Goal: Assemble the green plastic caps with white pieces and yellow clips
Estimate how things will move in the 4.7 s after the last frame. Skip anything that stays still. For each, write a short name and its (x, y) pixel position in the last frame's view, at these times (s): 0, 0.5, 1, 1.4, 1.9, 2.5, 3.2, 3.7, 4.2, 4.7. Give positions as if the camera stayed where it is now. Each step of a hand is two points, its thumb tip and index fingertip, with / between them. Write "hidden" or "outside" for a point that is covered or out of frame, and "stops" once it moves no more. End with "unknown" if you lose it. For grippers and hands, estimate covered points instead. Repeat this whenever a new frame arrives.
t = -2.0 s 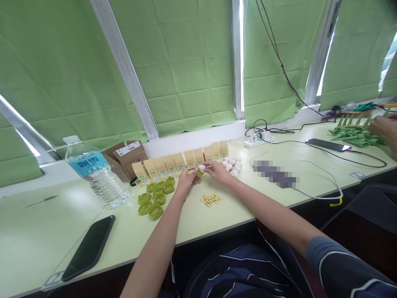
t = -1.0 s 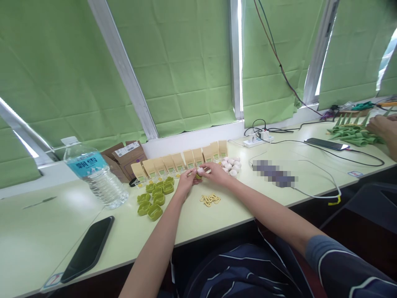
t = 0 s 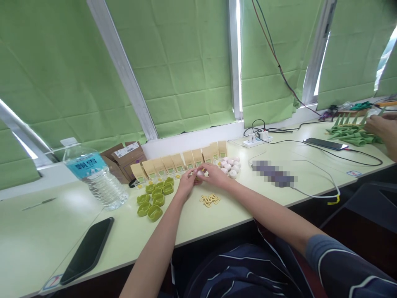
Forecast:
left hand: (199, 169)/(199, 170) (198, 171)/(200, 171) (198, 173)/(201, 172) (197, 172)/(201, 173) (198, 172)/(199, 172) (198, 173)/(199, 173) (196, 174)/(199, 174) (196, 174)/(199, 174) (196, 174)/(200, 171) (203, 180)/(201, 170)

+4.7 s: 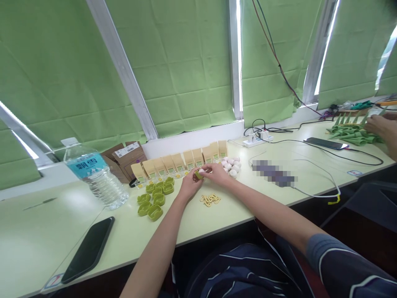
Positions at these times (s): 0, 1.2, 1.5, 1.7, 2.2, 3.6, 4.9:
left hand: (204, 180)/(202, 169) (202, 182)/(203, 173) (201, 183)/(203, 172) (201, 179)/(202, 173) (198, 173)/(199, 175) (204, 178)/(202, 169) (199, 180)/(198, 171)
right hand: (201, 173)/(200, 171) (202, 176)/(202, 178) (201, 176)/(208, 181) (201, 176)/(201, 178) (200, 178)/(198, 179) (201, 173)/(200, 167) (206, 171)/(199, 166)

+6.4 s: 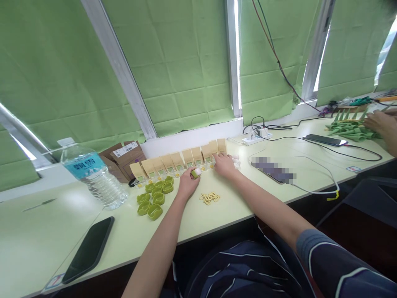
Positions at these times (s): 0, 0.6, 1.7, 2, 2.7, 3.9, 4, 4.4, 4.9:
green plastic cap: (194, 174) (194, 174) (194, 174) (194, 174) (194, 172) (190, 167) stops
white rounded piece: (197, 171) (197, 171) (197, 171) (197, 171) (197, 170) (192, 164) stops
left hand: (199, 178)/(197, 170) (199, 178)/(198, 170) (199, 178)/(197, 169) (199, 178)/(197, 169) (200, 176)/(197, 168) (197, 167)/(192, 162) stops
right hand: (218, 164)/(213, 156) (219, 165)/(215, 161) (219, 161)/(213, 155) (218, 159)/(212, 152) (211, 157)/(207, 153) (203, 168)/(195, 162) (202, 169)/(195, 163) (201, 170)/(193, 162) (200, 169)/(195, 158)

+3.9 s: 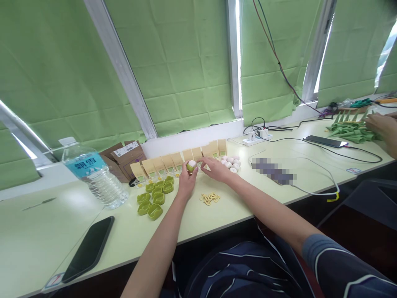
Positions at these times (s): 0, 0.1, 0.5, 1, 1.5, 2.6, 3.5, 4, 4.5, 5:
green plastic cap: (190, 167) (190, 167) (190, 168) (190, 168) (190, 168) (195, 170) (198, 170) (200, 169) stops
left hand: (197, 167)/(192, 162) (197, 167)/(192, 162) (198, 167)/(192, 161) (197, 168)/(192, 162) (197, 170)/(193, 162) (201, 174)/(198, 162) (200, 177)/(196, 160) (200, 176)/(195, 163) (206, 177)/(200, 166) (201, 177)/(199, 166)

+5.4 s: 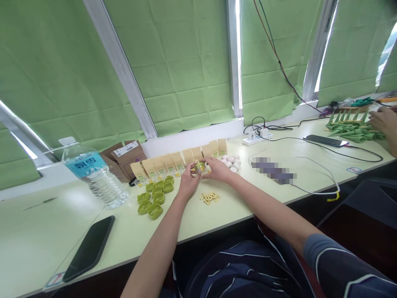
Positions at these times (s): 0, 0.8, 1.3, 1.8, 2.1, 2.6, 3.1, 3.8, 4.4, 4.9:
left hand: (201, 173)/(198, 164) (202, 176)/(200, 166) (203, 179)/(201, 169) (202, 176)/(201, 166) (205, 176)/(201, 167) (201, 171)/(198, 170) (200, 174)/(199, 171) (201, 175)/(200, 172) (186, 170)/(188, 169) (171, 178)/(172, 176)
right hand: (203, 176)/(200, 162) (204, 175)/(202, 165) (206, 178)/(203, 169) (206, 175)/(203, 167) (205, 176)/(202, 167) (203, 178)/(198, 169) (207, 175)/(198, 171) (203, 187)/(203, 189) (202, 196)/(201, 195) (204, 196)/(203, 194)

